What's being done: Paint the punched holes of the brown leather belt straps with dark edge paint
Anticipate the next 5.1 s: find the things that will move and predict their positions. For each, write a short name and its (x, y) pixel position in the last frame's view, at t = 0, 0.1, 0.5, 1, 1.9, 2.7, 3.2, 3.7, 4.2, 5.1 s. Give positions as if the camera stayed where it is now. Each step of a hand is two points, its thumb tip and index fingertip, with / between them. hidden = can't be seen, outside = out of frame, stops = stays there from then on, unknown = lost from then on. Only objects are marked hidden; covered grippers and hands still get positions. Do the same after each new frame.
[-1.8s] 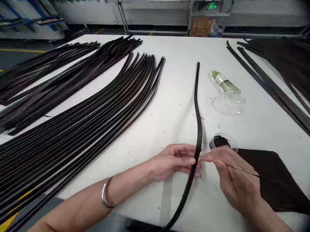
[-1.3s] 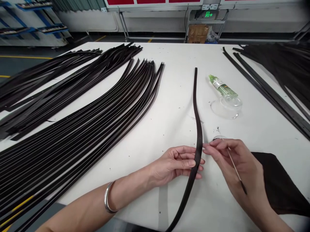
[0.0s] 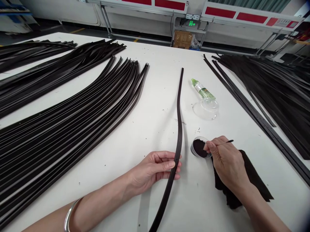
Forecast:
thin metal paint applicator: (218, 145) (217, 146) (235, 144) (217, 169) (215, 172) (209, 170) (222, 140) (220, 146) (237, 145) (215, 168)
right hand: (209, 144)/(208, 154) (208, 145)/(208, 154) (231, 141)/(217, 149) (202, 167)/(192, 173) (194, 169)/(184, 170) (191, 155)/(195, 154) (212, 134)/(204, 126) (210, 145)/(208, 155) (224, 142)/(213, 149) (197, 165)/(188, 170)

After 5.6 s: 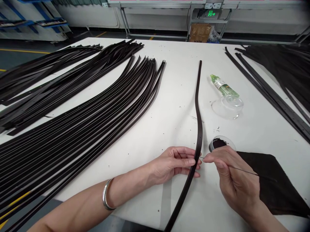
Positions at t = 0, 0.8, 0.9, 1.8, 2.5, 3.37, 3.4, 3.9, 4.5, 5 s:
thin metal paint applicator: (241, 170) (253, 160) (235, 164) (252, 145) (255, 145) (243, 170) (243, 170) (241, 170) (239, 173) (227, 159)
right hand: (216, 163)/(208, 165) (236, 153)/(224, 152) (215, 150)/(217, 149) (238, 143)/(231, 151) (240, 142)/(230, 148) (219, 165)/(211, 168) (219, 165)/(211, 167) (216, 165)/(207, 167) (213, 165)/(204, 167) (203, 147)/(211, 146)

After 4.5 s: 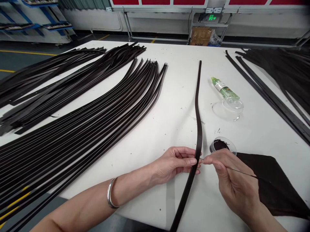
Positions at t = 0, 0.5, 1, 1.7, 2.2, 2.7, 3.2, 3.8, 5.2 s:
dark brown leather belt strap: (200, 140) (200, 139) (202, 133) (202, 132) (201, 133) (202, 133) (202, 133) (201, 133) (202, 126)
thin metal paint applicator: (239, 172) (227, 159) (263, 141) (242, 146) (255, 149) (246, 170) (244, 173) (242, 173) (245, 145)
right hand: (214, 165)/(206, 166) (205, 147)/(213, 146) (249, 136)/(235, 130) (232, 145)/(228, 153) (250, 146)/(232, 154) (223, 166)/(215, 171) (219, 167)/(210, 168) (217, 168)/(209, 169) (231, 143)/(229, 152)

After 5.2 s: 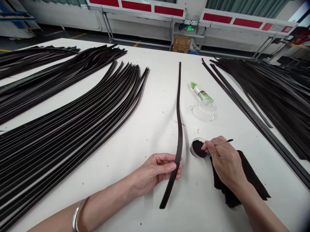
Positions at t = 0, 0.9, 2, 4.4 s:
dark brown leather belt strap: (180, 131) (179, 131) (179, 132) (120, 154)
thin metal paint applicator: (217, 145) (224, 149) (213, 172) hidden
left hand: (178, 166)/(180, 161) (178, 167)/(181, 162) (177, 168)/(181, 161) outside
right hand: (207, 145)/(206, 153) (218, 148)/(204, 156) (193, 169)/(184, 173) (141, 105)/(146, 103)

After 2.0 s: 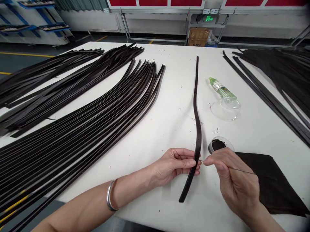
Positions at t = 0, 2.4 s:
dark brown leather belt strap: (199, 128) (140, 144)
left hand: (197, 162)/(200, 156) outside
right hand: (215, 166)/(205, 168) (158, 100)/(162, 98)

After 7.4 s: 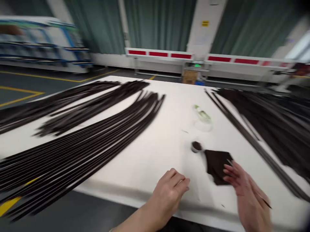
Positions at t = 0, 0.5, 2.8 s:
thin metal paint applicator: (250, 186) (280, 206) (231, 155)
green spray bottle: (202, 114) (202, 114) (243, 158)
left hand: (188, 189)/(194, 185) (228, 173)/(228, 179) (159, 165)/(163, 155)
right hand: (256, 182)/(245, 171) (279, 197)/(257, 189) (226, 137)/(229, 119)

